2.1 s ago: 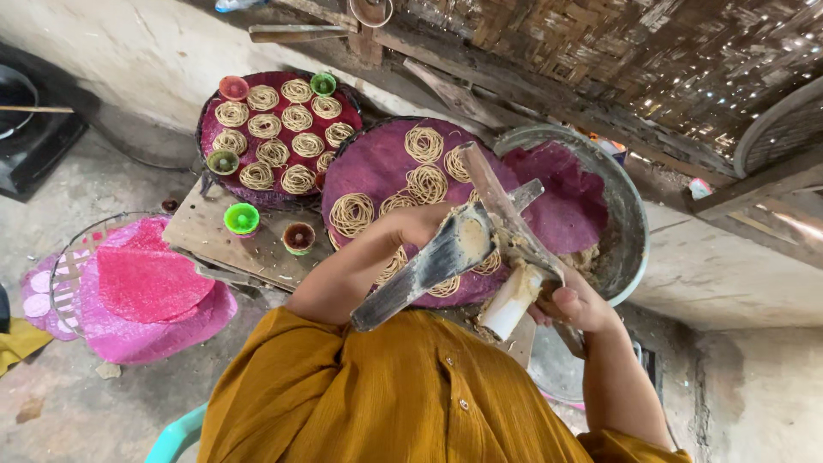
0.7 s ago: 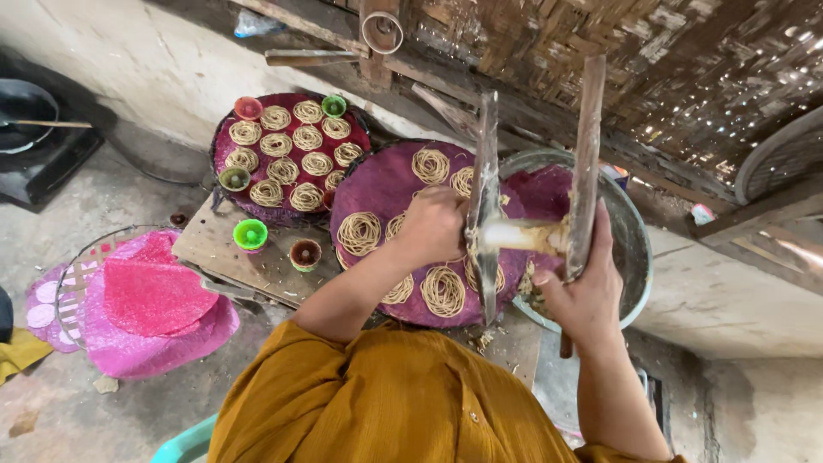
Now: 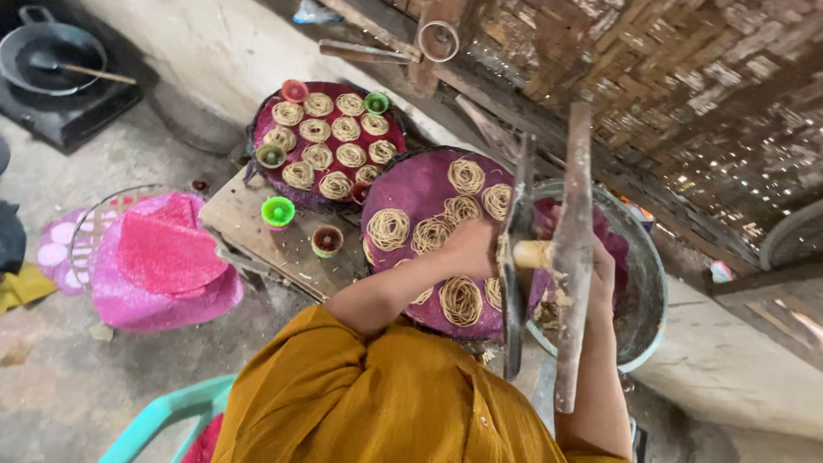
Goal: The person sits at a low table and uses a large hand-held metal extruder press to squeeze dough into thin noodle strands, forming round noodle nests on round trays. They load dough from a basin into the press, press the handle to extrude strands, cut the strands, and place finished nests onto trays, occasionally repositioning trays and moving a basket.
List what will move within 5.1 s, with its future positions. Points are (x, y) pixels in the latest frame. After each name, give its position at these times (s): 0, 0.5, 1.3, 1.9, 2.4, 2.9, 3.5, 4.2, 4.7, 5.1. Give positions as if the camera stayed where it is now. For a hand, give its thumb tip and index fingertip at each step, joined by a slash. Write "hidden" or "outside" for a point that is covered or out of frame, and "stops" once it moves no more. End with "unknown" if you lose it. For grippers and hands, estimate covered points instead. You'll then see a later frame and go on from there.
wooden press plunger with long handles: (571, 255) (588, 262) (243, 181) (300, 208) (500, 199) (550, 226) (482, 199) (482, 219) (473, 237) (488, 200)
metal press barrel with dark handles: (516, 255) (523, 266) (421, 267) (325, 268) (454, 222) (462, 250) (444, 235) (443, 231) (438, 250) (454, 217)
round tray with purple liner and noodle nests: (450, 244) (450, 244) (461, 239) (485, 255) (459, 240) stops
left hand: (512, 265)/(502, 253) (514, 275)/(505, 258) (303, 214)/(286, 176) (320, 238)/(295, 194) (450, 234)/(441, 218) (421, 184)/(483, 106) (381, 93)/(430, 99) (357, 97)/(400, 115) (364, 127)/(396, 145) (386, 78)/(424, 83)
right hand: (571, 241)/(572, 215) (575, 271)/(579, 258) (536, 335)/(534, 311) (592, 249)/(566, 251) (556, 214)/(571, 204) (576, 329)/(501, 307) (540, 270)/(494, 279) (564, 319)/(533, 309) (546, 333)/(520, 326) (562, 296)/(531, 289)

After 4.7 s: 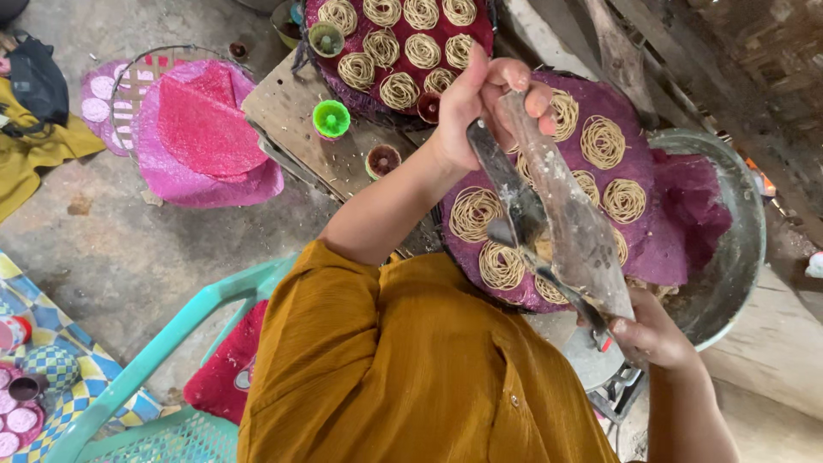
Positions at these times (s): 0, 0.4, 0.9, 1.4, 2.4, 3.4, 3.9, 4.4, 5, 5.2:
wooden press plunger with long handles: (574, 219) (606, 173) (556, 140) (561, 130) (637, 151) (537, 346) (525, 337) stops
metal press barrel with dark handles: (525, 221) (552, 183) (516, 162) (511, 131) (587, 180) (549, 353) (537, 341) stops
orange plastic mold cup: (382, 161) (382, 161) (382, 161) (382, 161) (382, 161) (381, 172) (360, 175) (578, 260) (618, 245) (642, 240)
left hand: (471, 47)/(513, 86) outside outside outside outside (412, 181)/(390, 132) (396, 193)/(335, 137) (557, 296)/(614, 236) (587, 281)/(674, 212) (597, 274)/(691, 204)
right hand: (617, 327)/(582, 302) (645, 287)/(602, 262) (600, 217)/(567, 214) (600, 218)/(588, 202) (625, 275)/(592, 249) (526, 380)/(563, 366) (532, 343)/(586, 327) (549, 309)/(604, 250) (580, 284)/(655, 214) (598, 279)/(670, 201)

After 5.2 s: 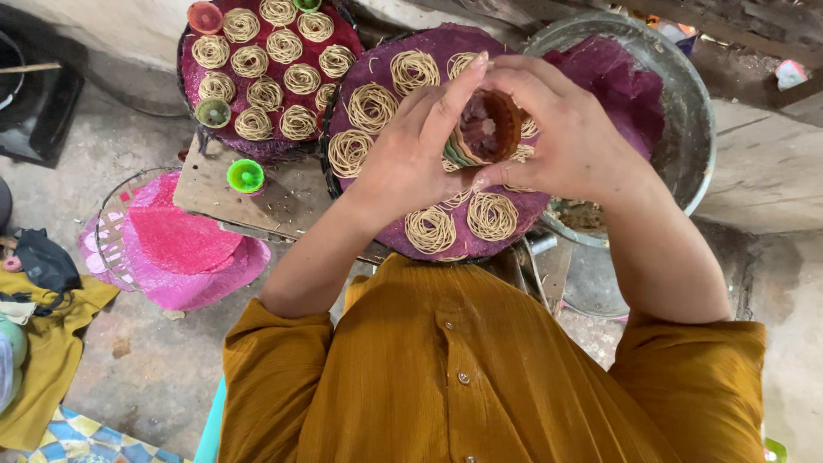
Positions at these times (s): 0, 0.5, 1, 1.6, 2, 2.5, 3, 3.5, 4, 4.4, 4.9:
orange plastic mold cup: (489, 126) (574, 108) (558, 130) stops
olive plastic mold cup: hidden (386, 117) (384, 113) (421, 26) (445, 10) (449, 29) stops
green plastic mold cup: hidden hidden hidden (400, 64) (253, 106) (308, 95) (328, 68) (328, 99) (332, 112) stops
pale green plastic mold cup: hidden hidden hidden hidden hidden hidden (270, 111) (255, 144) (394, 165) (483, 226) (406, 238)
left hand: (486, 181)/(474, 67) (418, 153)/(336, 52) (413, 147)/(334, 49) (413, 86)/outside (291, 112)/(168, 64) (351, 118)/(257, 34) (316, 121)/(210, 48) (296, 153)/(184, 100) (408, 187)/(365, 130) (379, 190)/(330, 142) (317, 194)/(265, 161)
right hand: (476, 183)/(483, 76) (547, 141)/(576, 88) (537, 161)/(575, 102) (430, 40)/outside (421, 22)/outside (363, 79)/(341, 19) (326, 89)/(309, 28) (326, 124)/(300, 57) (390, 198)/(382, 132) (480, 249)/(473, 197) (407, 267)/(394, 215)

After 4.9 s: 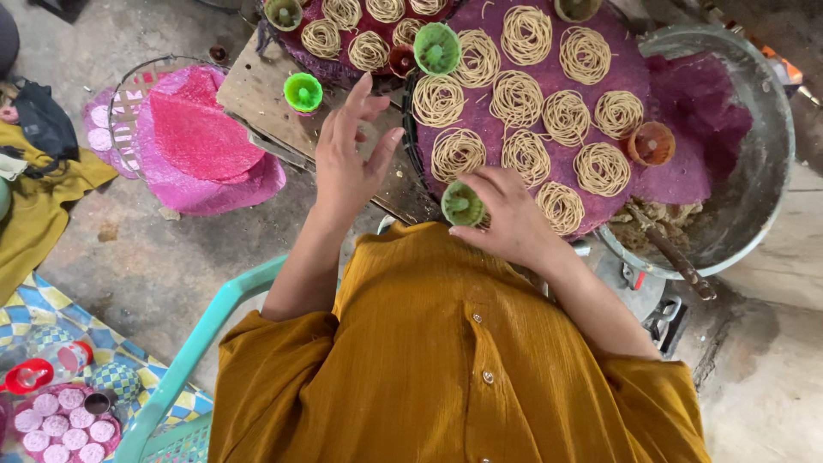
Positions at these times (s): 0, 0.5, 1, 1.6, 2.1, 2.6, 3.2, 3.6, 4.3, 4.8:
round tray with purple liner and noodle nests: (525, 113) (525, 113) (525, 113) (525, 113) (525, 113) (525, 113) (521, 118) (528, 120) outside outside
pale green plastic mold cup: (463, 203) (460, 199) (455, 200) (394, 159) (415, 172) (481, 208) (389, 41) stops
round noodle nest: (495, 193) (495, 193) (495, 193) (487, 200) (481, 208) (683, 215) hidden hidden hidden hidden
left hand: (398, 131)/(364, 78) (403, 149)/(376, 99) (451, 198)/(451, 159) (379, 159)/(370, 117) (403, 170)/(399, 129) (479, 199)/(484, 174) (399, 178)/(406, 168) (422, 186)/(413, 146) (387, 109)/(357, 56) outside
right hand: (458, 233)/(463, 176) (450, 233)/(455, 169) (555, 173)/(557, 154) (493, 215)/(504, 201) (476, 227)/(485, 206) (681, 224)/(699, 225) (619, 218)/(627, 201) (627, 206)/(624, 185) (651, 95)/(654, 60) (666, 4)/outside

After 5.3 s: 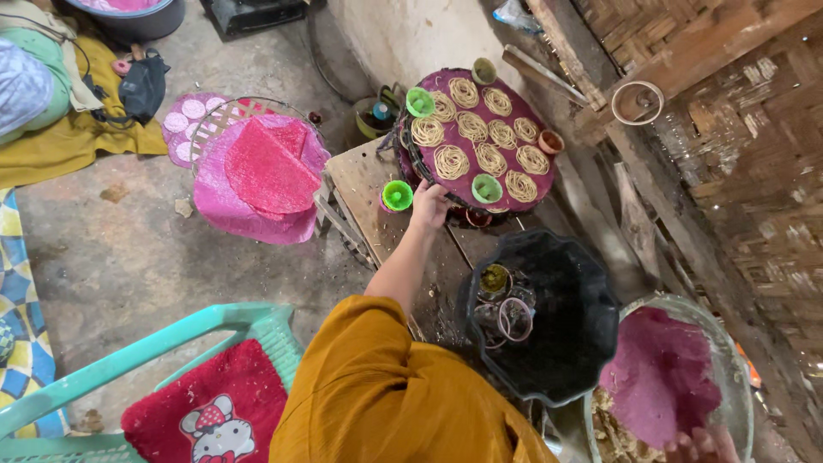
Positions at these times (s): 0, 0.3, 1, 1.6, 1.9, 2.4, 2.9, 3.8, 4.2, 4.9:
round tray with purple liner and noodle nests: (478, 141) (474, 148) (475, 153) (464, 186) stops
dark woven bamboo tray: hidden hidden hidden hidden hidden (347, 250) (358, 196) (319, 303) (359, 304) (538, 326)
left hand: (453, 171)/(448, 149) (450, 177)/(443, 154) (451, 201)/(428, 181) (396, 295)/(412, 297) (326, 319)/(325, 317) (353, 249)/(355, 247) (360, 212)/(358, 215) (302, 303)/(302, 302) (192, 287)/(223, 288) (232, 200)/(241, 194)
right hand: (728, 419)/(712, 400) (718, 430)/(701, 421) outside/(679, 448) (520, 444)/(525, 423) (460, 452)/(471, 434) (399, 451)/(408, 431) (401, 438)/(410, 429) (335, 367)/(340, 339) (402, 382)/(412, 377) (562, 414)/(557, 406)

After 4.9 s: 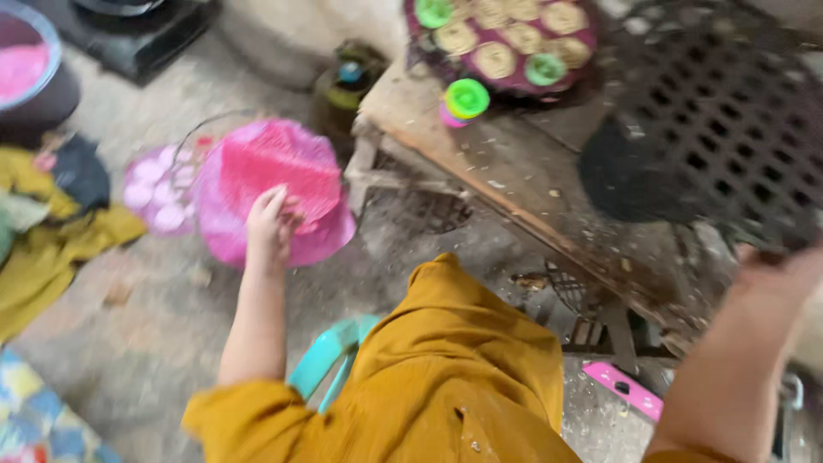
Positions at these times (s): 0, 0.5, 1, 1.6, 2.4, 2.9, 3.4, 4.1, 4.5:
wooden press plunger with long handles: (723, 298) (723, 298) (723, 298) (723, 298) (723, 298) (707, 296) (779, 357) outside outside
metal press barrel with dark handles: (749, 298) (749, 298) (749, 298) (749, 298) (749, 298) (730, 292) (795, 355) outside outside
round red mesh liner: (283, 183) (283, 183) (279, 177) (263, 34) outside (711, 102) (706, 121) (811, 84) (811, 84)
left hand: (284, 173)/(288, 167) (332, 219)/(333, 208) (327, 182)/(318, 168) (243, 32)/outside outside (817, 201)/outside (749, 183)/(735, 136) outside outside
right hand: (808, 205)/(784, 207) (587, 285)/(627, 262) (593, 286)/(634, 266) (569, 281)/(613, 249) (683, 299)/(745, 291) (698, 324)/(739, 306) outside/(820, 409) outside outside

